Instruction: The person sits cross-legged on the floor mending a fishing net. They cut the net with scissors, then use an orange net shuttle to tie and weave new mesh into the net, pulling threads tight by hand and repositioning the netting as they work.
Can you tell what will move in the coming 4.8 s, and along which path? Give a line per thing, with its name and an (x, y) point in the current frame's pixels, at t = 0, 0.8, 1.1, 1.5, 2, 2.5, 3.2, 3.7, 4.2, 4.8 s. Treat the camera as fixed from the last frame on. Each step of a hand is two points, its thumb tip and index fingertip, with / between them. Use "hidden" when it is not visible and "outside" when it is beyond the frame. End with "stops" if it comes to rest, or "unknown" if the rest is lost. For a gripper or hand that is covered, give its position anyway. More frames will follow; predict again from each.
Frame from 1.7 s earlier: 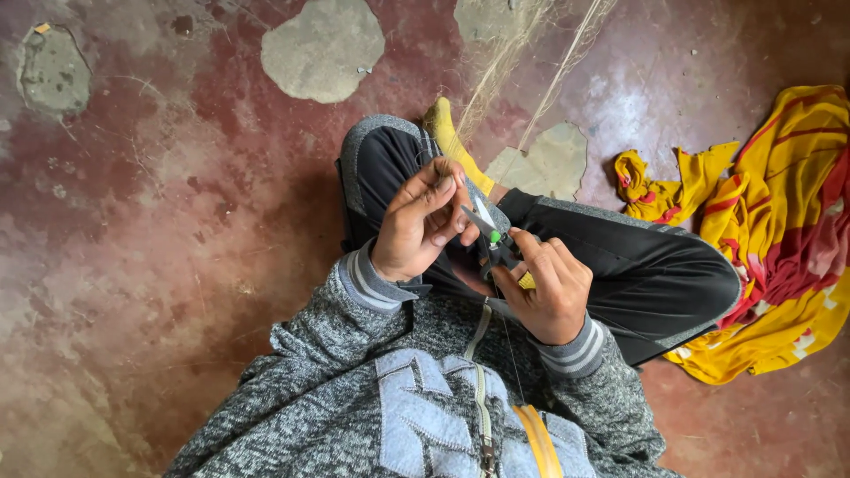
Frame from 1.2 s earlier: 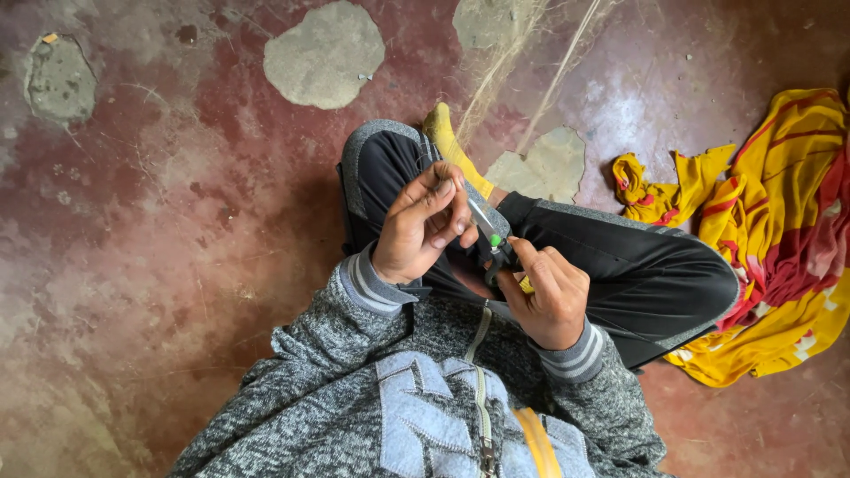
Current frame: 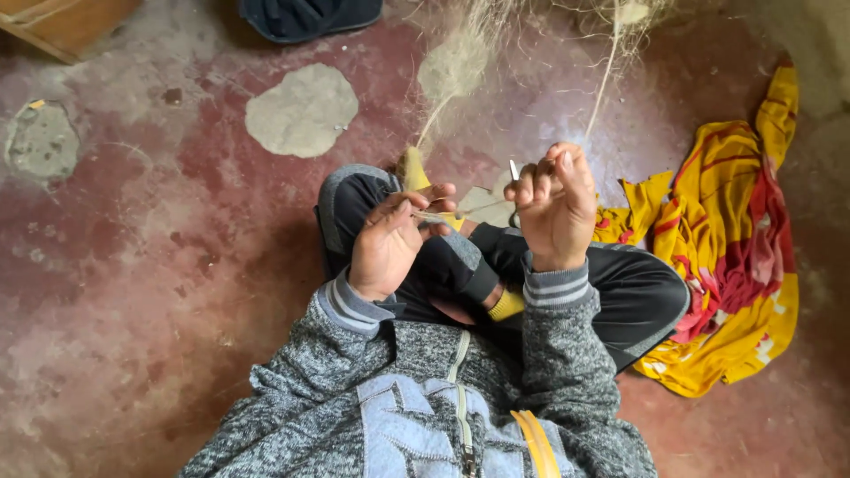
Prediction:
pale mesh fishing net: (511, 66) (558, 80) (548, 71) (568, 55) (579, 61) (575, 52) (569, 1) outside outside outside
left hand: (408, 203)/(427, 205) (409, 189)/(430, 184) (465, 208)/(494, 209) (412, 176)/(432, 194) (462, 199)/(490, 180) (407, 194)/(410, 214) (467, 144)/(486, 142) (453, 56)/(453, 87) (496, 18)/(506, 24) (467, 36)/(480, 53)
right hand: (567, 158)/(552, 150) (614, 191)/(599, 189) (608, 205)/(546, 148) (613, 207)/(604, 211) (648, 202)/(617, 205) (641, 195)/(624, 206) (604, 149)/(602, 125) (624, 128)/(618, 122) (617, 109)/(610, 105) (586, 81)/(577, 92)

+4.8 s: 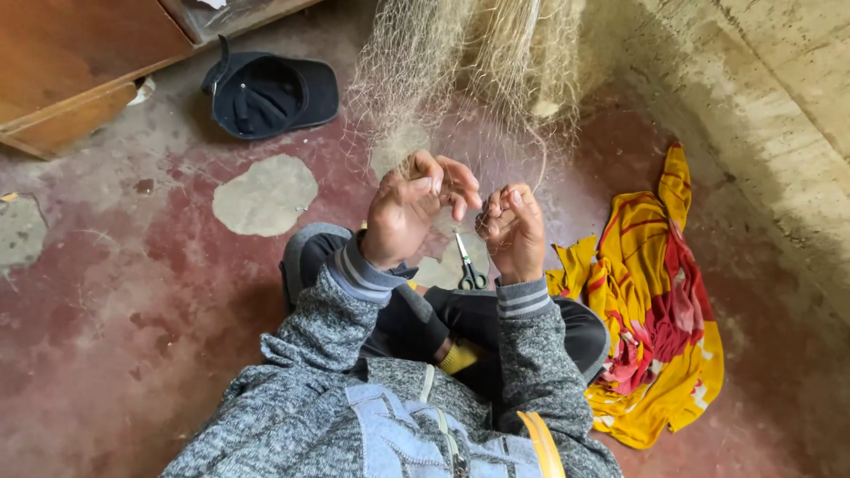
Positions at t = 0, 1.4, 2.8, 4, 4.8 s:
black-handled scissors: (466, 263) (469, 240) (522, 183) (524, 180) (541, 184)
pale mesh fishing net: (465, 73) (463, 55) (437, 61) stops
left hand: (424, 182)/(434, 191) (410, 183)/(449, 186) (420, 209)/(443, 194) (431, 200)/(450, 194) (422, 200)/(442, 192)
right hand: (515, 191)/(509, 197) (460, 252)/(471, 243) (542, 224)/(546, 186) (546, 220)/(546, 180) (562, 225)/(572, 178)

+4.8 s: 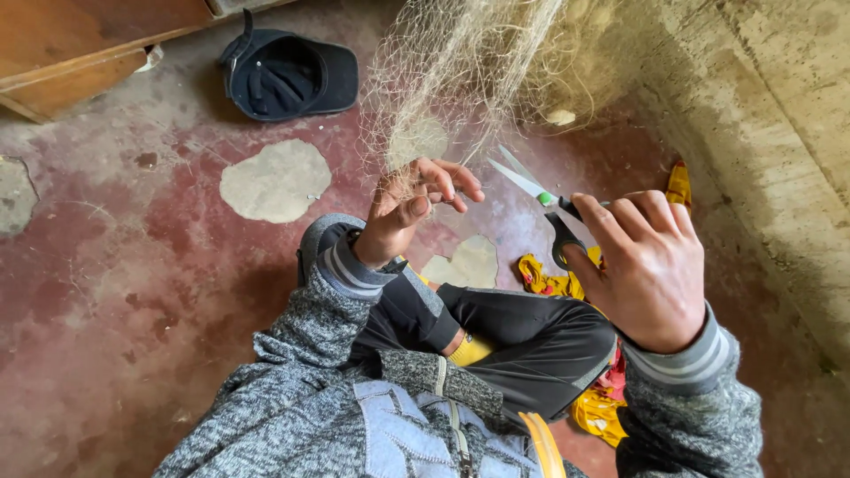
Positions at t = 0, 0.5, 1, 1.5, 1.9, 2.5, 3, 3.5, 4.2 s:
black-handled scissors: (547, 200) (528, 190) (522, 196) (584, 201) (488, 258) stops
pale mesh fishing net: (461, 73) (459, 71) (456, 71) (461, 65) (478, 56) (489, 61) (475, 70) (456, 70) (456, 76)
orange net shuttle: (543, 443) (543, 443) (543, 443) (543, 443) (543, 443) (552, 313) (564, 123) (525, 79) (607, 61)
left hand: (428, 202)/(448, 198) (431, 207)/(451, 204) (427, 212)/(451, 209) (399, 182)/(434, 192) (454, 151)/(475, 134) (460, 137)/(474, 146) (463, 167)/(476, 165) (460, 177)/(473, 178) (454, 181)/(452, 167)
right hand: (564, 243)/(578, 198) (556, 235)/(564, 191) (551, 235)/(557, 198) (593, 247)/(601, 207) (497, 268)/(500, 266) outside (555, 119)/(554, 109) (522, 78)/(528, 66) (613, 53)/(618, 40)

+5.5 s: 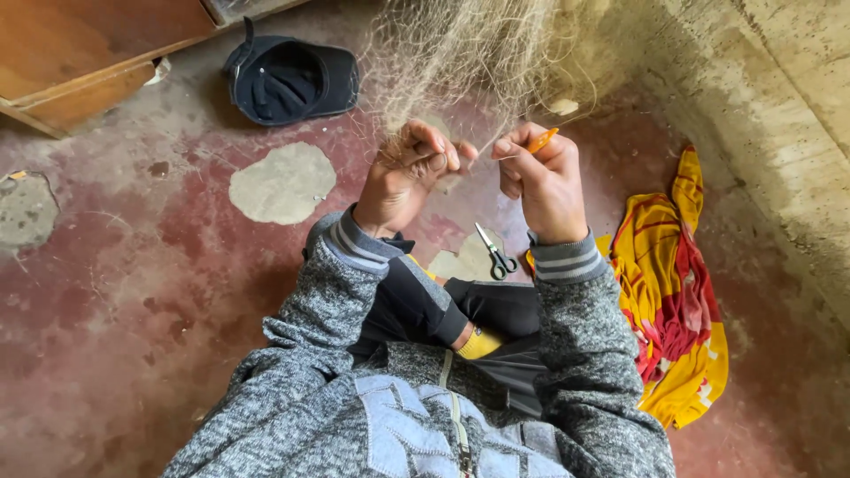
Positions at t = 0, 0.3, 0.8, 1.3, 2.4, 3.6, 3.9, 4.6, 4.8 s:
pale mesh fishing net: (462, 64) (456, 62) (455, 56) (471, 61) (490, 50) (496, 64) (501, 63) (491, 66) (486, 65)
orange net shuttle: (537, 145) (547, 154) (545, 158) (569, 183) (557, 149) (580, 153) (569, 154) (587, 162) (591, 176)
left hand: (442, 153)/(437, 149) (435, 148)/(429, 145) (443, 147)/(434, 144) (459, 146)/(453, 145) (489, 155)/(482, 145) (492, 164)/(493, 157) (511, 181)/(507, 164) (477, 152)/(487, 156) (477, 153)/(484, 157)
right hand: (497, 145)/(497, 153) (506, 151)/(509, 163) (506, 154)/(507, 166) (524, 174)/(523, 184) (523, 132)/(515, 136) (545, 142)/(536, 147) (535, 141)/(527, 146) (546, 141)/(539, 145) (542, 154)/(546, 135)

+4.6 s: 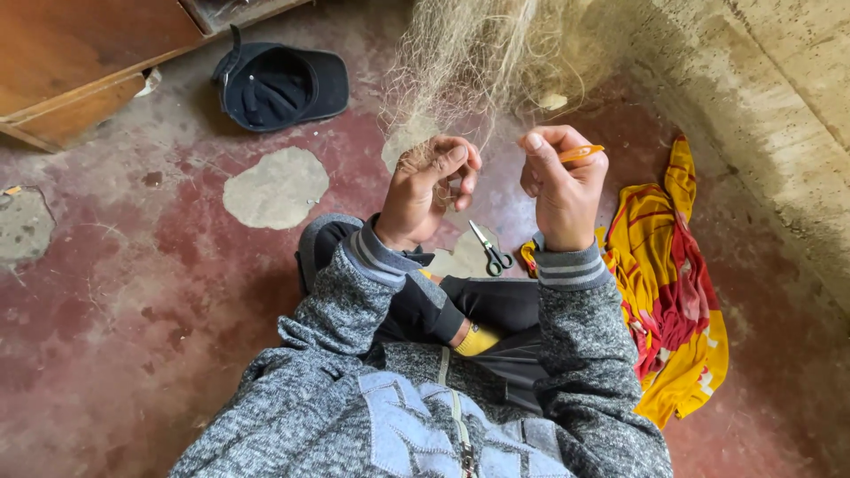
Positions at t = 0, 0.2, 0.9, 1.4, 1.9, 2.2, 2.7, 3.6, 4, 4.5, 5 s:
pale mesh fishing net: (471, 64) (466, 63) (455, 63) (460, 61) (456, 61) (452, 61) (429, 57) (433, 56) (434, 56) (443, 58) (448, 65)
orange net shuttle: (574, 155) (578, 170) (543, 173) (553, 173) (551, 169) (581, 159) (482, 122) (463, 138) (452, 140) (392, 282) (584, 213)
left hand: (462, 150)/(472, 153) (462, 150)/(469, 154) (450, 151)/(460, 155) (446, 145)/(453, 149) (442, 144)/(452, 149) (430, 141)/(440, 146) (432, 151)/(441, 157) (427, 144)/(437, 150) (437, 155)/(446, 156) (439, 151)/(450, 159) (444, 153)/(454, 162)
right hand: (530, 135)/(524, 140) (524, 148)/(528, 129) (488, 143)/(488, 147) (504, 141)/(501, 148) (513, 159)/(514, 135) (604, 140)/(553, 109) (491, 100)/(510, 121) (474, 119)/(482, 136) (450, 144)/(445, 129) (387, 277)/(377, 268) (596, 221)/(595, 228)

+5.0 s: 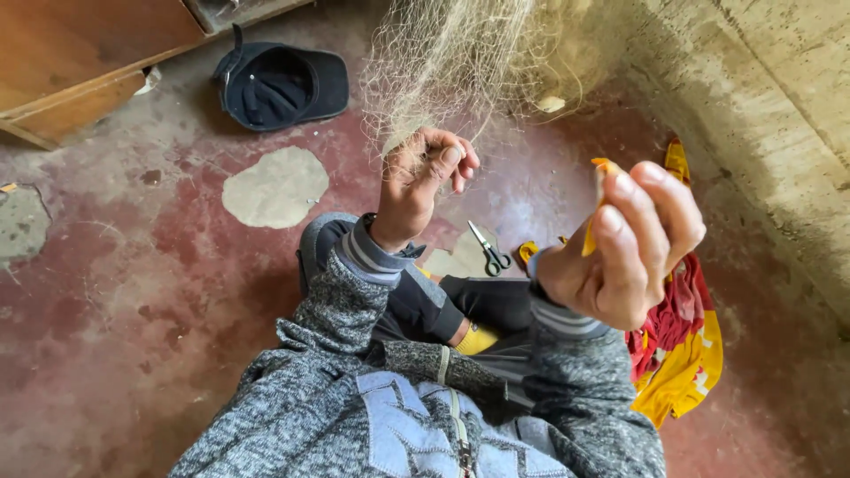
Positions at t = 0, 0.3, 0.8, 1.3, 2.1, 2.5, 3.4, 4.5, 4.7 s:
pale mesh fishing net: (458, 64) (455, 61) (457, 65) (462, 60) (445, 60) (450, 63) (440, 66) (448, 69) (448, 69)
orange net shuttle: (596, 206) (571, 180) (501, 174) (494, 157) (586, 246) (509, 157) (503, 139) stops
left hand: (452, 150)/(462, 159) (445, 146)/(455, 155) (459, 150)/(468, 158) (469, 156)/(476, 162) (452, 141)/(458, 146) (454, 140)/(458, 141) stops
right hand: (607, 214)/(609, 219) (586, 188)/(573, 171) (516, 176)/(513, 161) (499, 150)/(498, 119) (564, 251)/(553, 233) (496, 170)/(494, 155) (470, 139)/(469, 137) (474, 145)/(474, 142) (474, 145)/(475, 142)

